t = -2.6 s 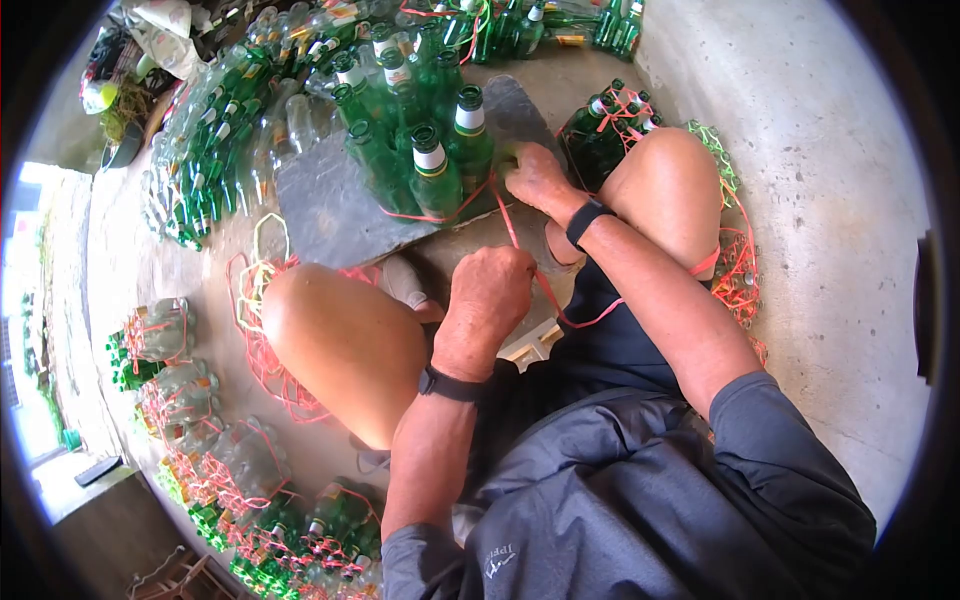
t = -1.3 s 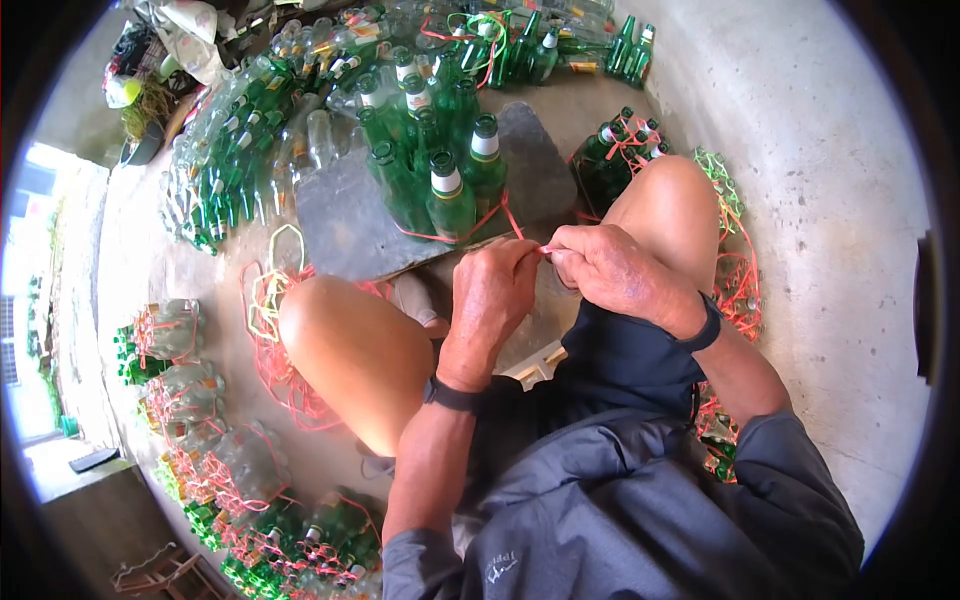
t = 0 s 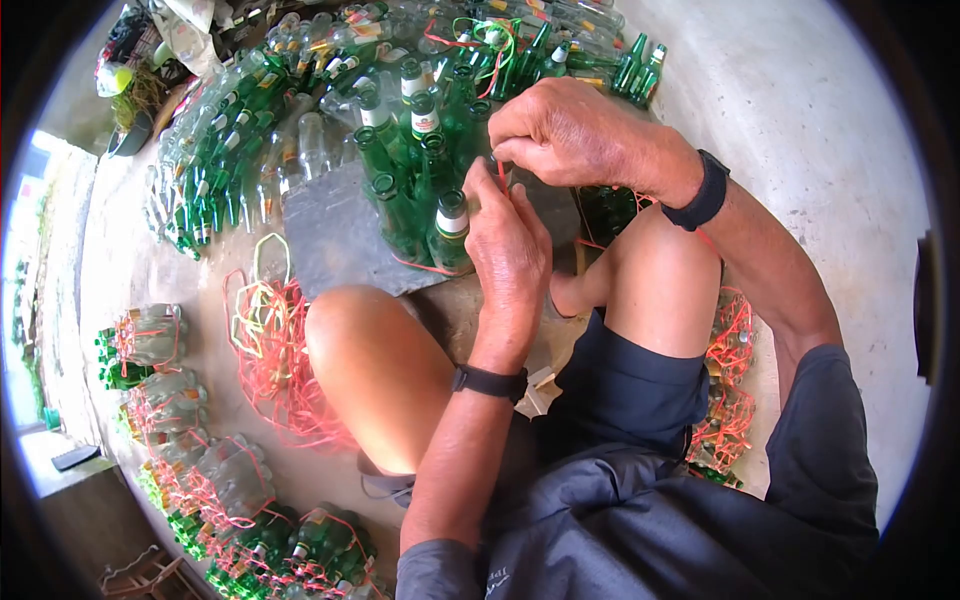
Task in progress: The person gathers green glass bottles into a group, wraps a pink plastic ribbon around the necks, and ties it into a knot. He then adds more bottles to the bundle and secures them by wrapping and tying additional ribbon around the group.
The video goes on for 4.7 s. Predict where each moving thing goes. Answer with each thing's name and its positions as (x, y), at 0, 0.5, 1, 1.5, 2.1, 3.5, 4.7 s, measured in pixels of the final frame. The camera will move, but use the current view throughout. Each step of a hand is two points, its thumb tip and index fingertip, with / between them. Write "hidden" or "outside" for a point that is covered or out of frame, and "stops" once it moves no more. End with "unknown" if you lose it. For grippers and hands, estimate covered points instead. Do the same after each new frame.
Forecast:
pink plastic ribbon: (501, 172) (487, 159) (508, 147) (515, 165) (520, 188) (567, 193) (578, 149)
left hand: (520, 190)/(479, 160) (511, 188)/(486, 161) (516, 188)/(485, 159) (509, 190)/(487, 161) (519, 199)/(472, 165) (527, 213)/(524, 202) (506, 222)/(513, 227)
right hand: (517, 147)/(522, 153) (493, 133)/(498, 135) (525, 147)/(527, 151) (534, 171)/(543, 168) (549, 204)/(552, 199) (626, 185)/(630, 174) (731, 104)/(743, 118)

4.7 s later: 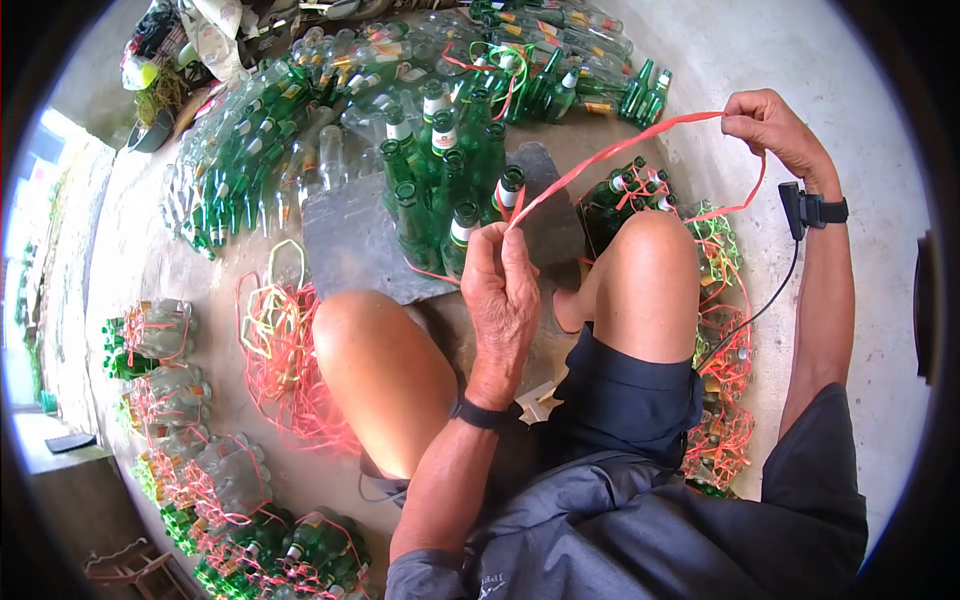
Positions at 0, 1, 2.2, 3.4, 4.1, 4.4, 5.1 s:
pink plastic ribbon: (582, 167) (388, 165) (388, 179) (393, 195) (394, 203) (396, 203) (409, 216)
left hand: (516, 230)/(522, 235) (446, 249)/(474, 250) (421, 232)/(448, 231) (420, 221)/(444, 221) (426, 224)/(446, 220) (441, 227)/(453, 223) (526, 223)/(489, 195)
right hand: (722, 124)/(734, 137) (480, 59)/(481, 61) (416, 87)/(425, 93) (485, 96)/(478, 103) (509, 140)/(496, 112) (506, 155)/(499, 117) (512, 149)/(516, 130)

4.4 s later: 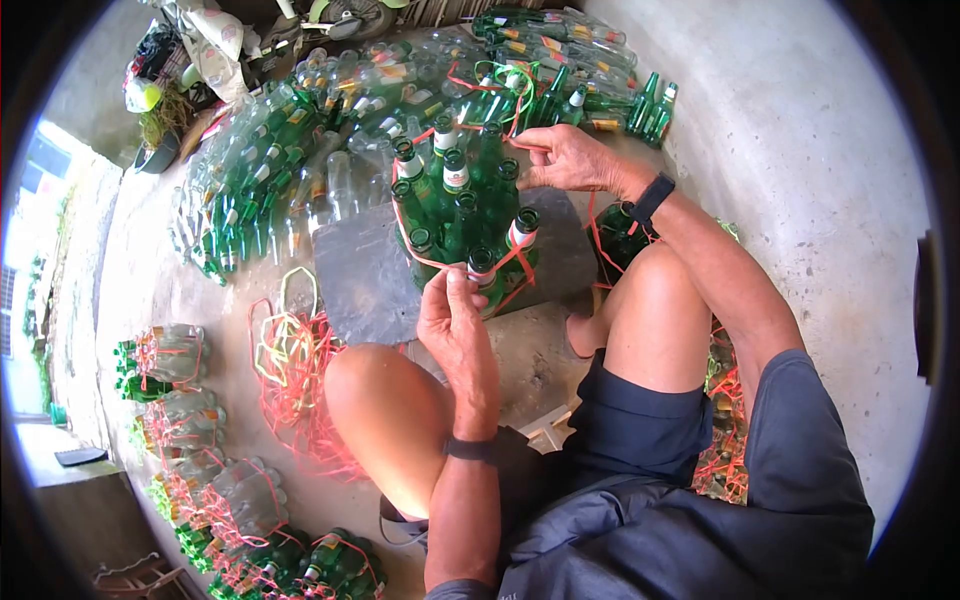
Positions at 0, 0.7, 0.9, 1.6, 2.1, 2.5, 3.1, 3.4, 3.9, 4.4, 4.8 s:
pink plastic ribbon: (408, 244) (421, 257) (422, 258) (431, 259) stops
left hand: (455, 271)/(467, 266) (539, 263)/(502, 236) (532, 244)/(499, 223) (529, 234)/(513, 219) (529, 237)/(510, 219) (529, 235)/(512, 219) (551, 245)/(516, 222) (537, 236)/(517, 221) (550, 244)/(520, 224) (528, 244)/(520, 236) (527, 236)/(511, 222)
right hand: (518, 191)/(509, 149) (523, 185)/(527, 163) (522, 185)/(530, 167) (558, 211)/(553, 206) (572, 249)/(569, 245) (565, 256)/(563, 250) (553, 265)/(550, 257) (557, 272)/(556, 260) (543, 266)/(543, 257) (520, 231)/(524, 225) (508, 228)/(516, 210)

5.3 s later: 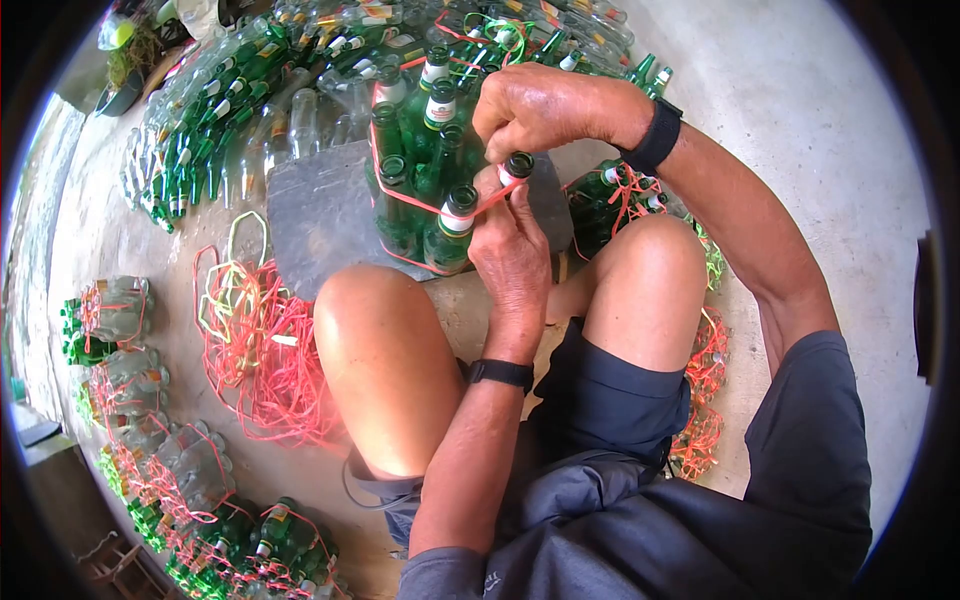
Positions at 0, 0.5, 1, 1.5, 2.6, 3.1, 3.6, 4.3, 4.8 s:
left hand: (517, 186)/(502, 170) (520, 183)/(504, 167) (519, 183)/(504, 166) (518, 187)/(504, 164) (543, 198)/(555, 205) (521, 197)/(533, 203) (514, 206)/(525, 218) (488, 211)/(481, 228) (489, 213)/(485, 226)
right hand: (502, 155)/(509, 145) (521, 145)/(523, 139) (543, 152)/(538, 147) (549, 186)/(548, 176) (568, 247)/(568, 240) (604, 239)/(609, 229) (585, 215)/(573, 202) (492, 189)/(493, 186) (500, 187)/(496, 192)

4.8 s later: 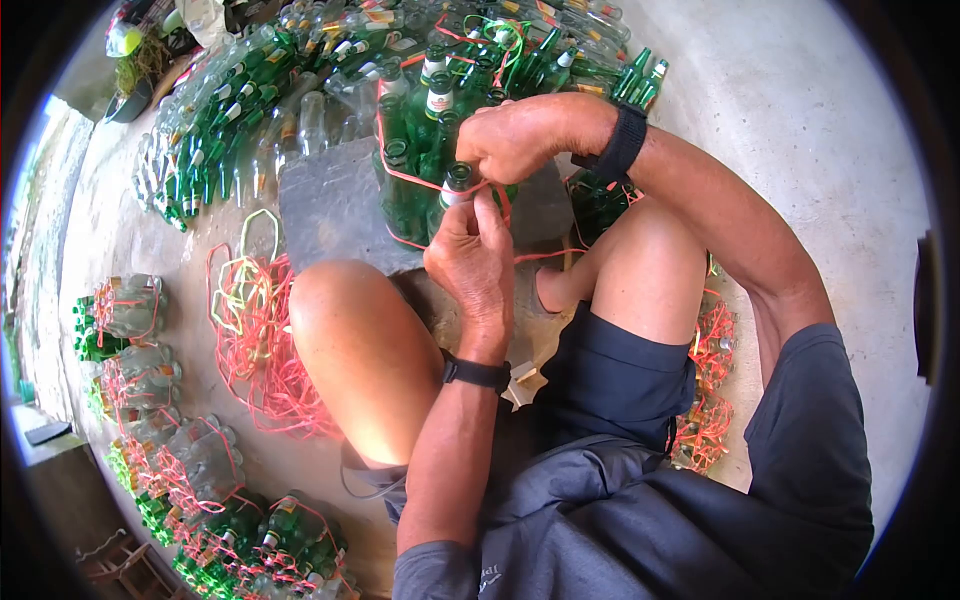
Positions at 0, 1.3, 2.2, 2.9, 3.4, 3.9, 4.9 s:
left hand: (485, 190)/(483, 204) (481, 194)/(501, 215) (479, 192)/(505, 206) (487, 192)/(511, 203) (491, 188)/(515, 200) (494, 184)/(518, 198) (488, 196)/(512, 214)
right hand: (495, 168)/(492, 173) (481, 138)/(485, 144) (465, 133)/(490, 149) (479, 120)/(455, 114) (476, 133)/(454, 87) (463, 130)/(419, 99) (459, 142)/(445, 134)

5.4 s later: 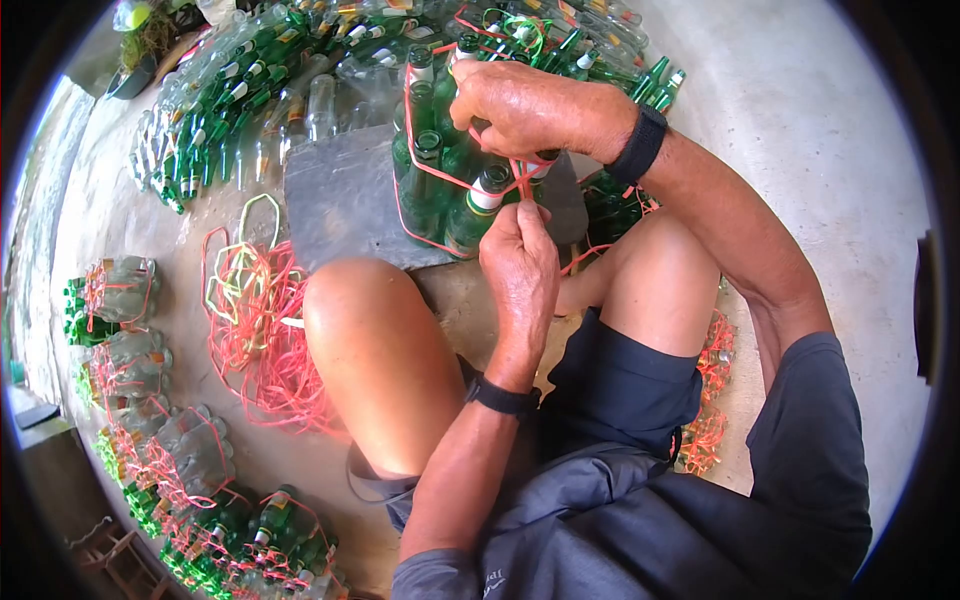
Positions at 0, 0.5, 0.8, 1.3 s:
left hand: (524, 202)/(545, 224) (544, 219)/(555, 225) (535, 227)/(550, 228) (540, 230)/(555, 243)
right hand: (487, 134)/(481, 126) (494, 133)/(467, 128) (494, 131)/(461, 118) (534, 167)/(543, 157)

